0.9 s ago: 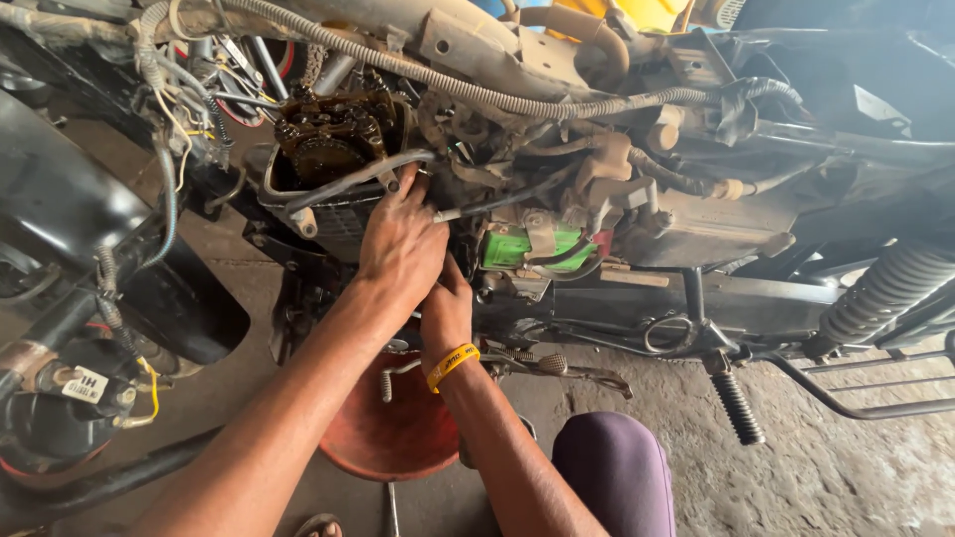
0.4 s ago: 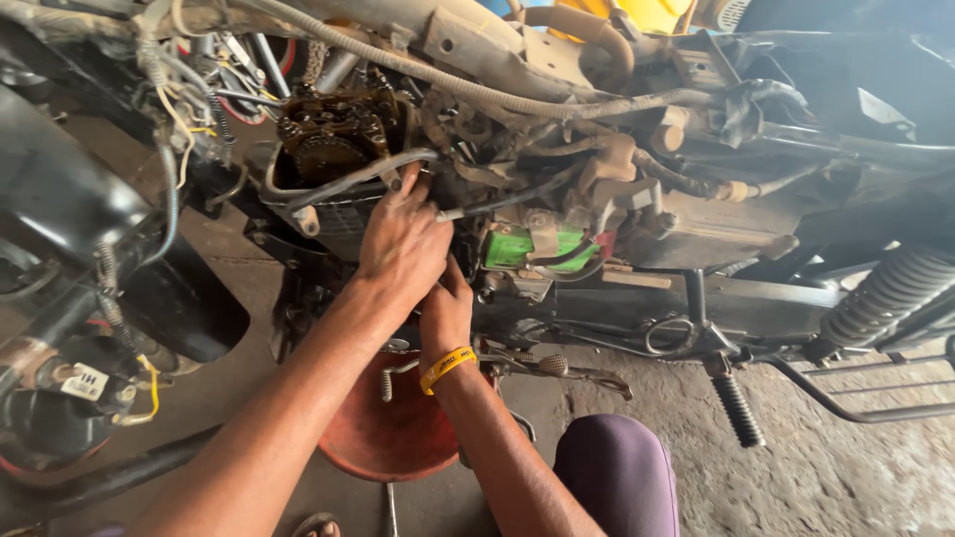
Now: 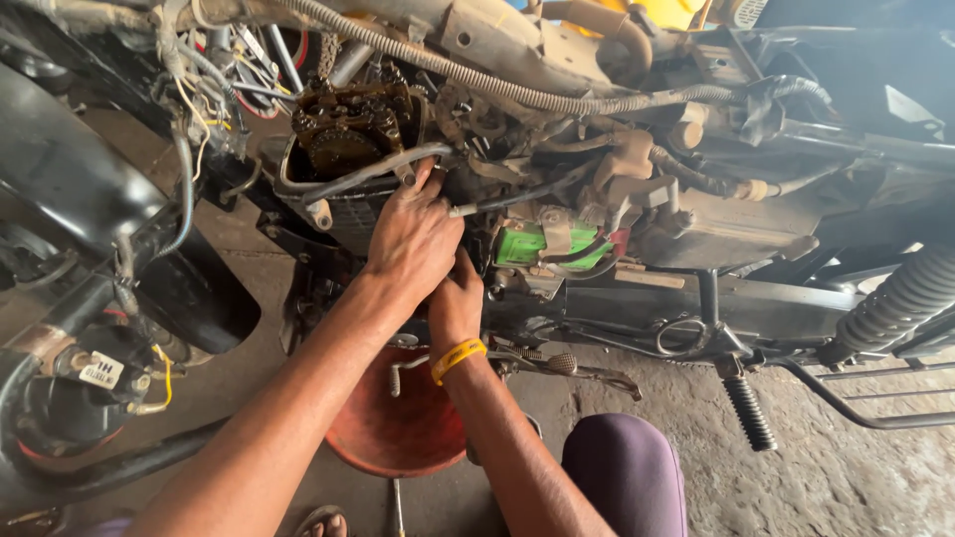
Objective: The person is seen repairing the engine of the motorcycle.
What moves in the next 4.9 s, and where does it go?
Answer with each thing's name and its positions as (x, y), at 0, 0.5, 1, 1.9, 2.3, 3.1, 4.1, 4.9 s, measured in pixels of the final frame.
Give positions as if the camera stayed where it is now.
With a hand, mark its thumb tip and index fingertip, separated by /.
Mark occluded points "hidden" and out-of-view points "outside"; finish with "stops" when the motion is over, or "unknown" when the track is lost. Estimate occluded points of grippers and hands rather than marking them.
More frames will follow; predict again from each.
left hand: (446, 227)/(434, 222) (444, 229)/(430, 227) (447, 228)/(435, 222) (448, 233)/(432, 228) (449, 231)/(432, 231) (451, 237)/(437, 228) (458, 252)/(446, 242) (456, 245)/(445, 237)
right hand: (435, 265)/(433, 242) (436, 269)/(435, 237) (434, 265)/(430, 242) (436, 262)/(442, 239) (441, 263)/(449, 242) (433, 264)/(439, 246) (441, 271)/(445, 258) (439, 261)/(443, 249)

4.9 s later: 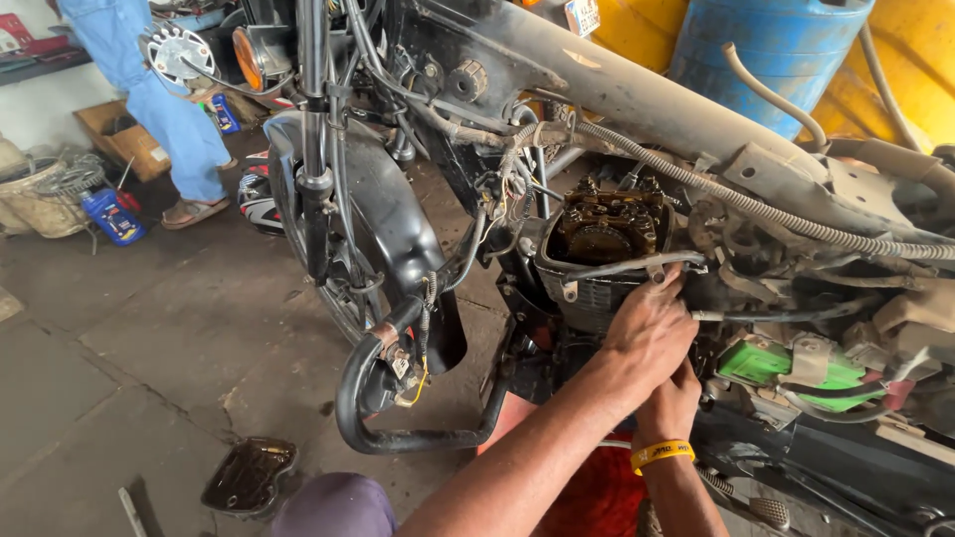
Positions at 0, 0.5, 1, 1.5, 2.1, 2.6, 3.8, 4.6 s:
left hand: (674, 336)/(662, 326) (677, 336)/(656, 339) (675, 335)/(655, 335) (669, 335)/(648, 329) (665, 333)/(650, 325) (656, 314)/(650, 307) (654, 304)/(652, 299) (646, 304)/(635, 305)
right hand: (651, 347)/(653, 337) (653, 352)/(656, 340) (650, 350)/(650, 335) (644, 358)/(645, 337) (643, 361)/(645, 338) (626, 362)/(638, 338) (582, 375)/(601, 361) (635, 388)/(646, 351)

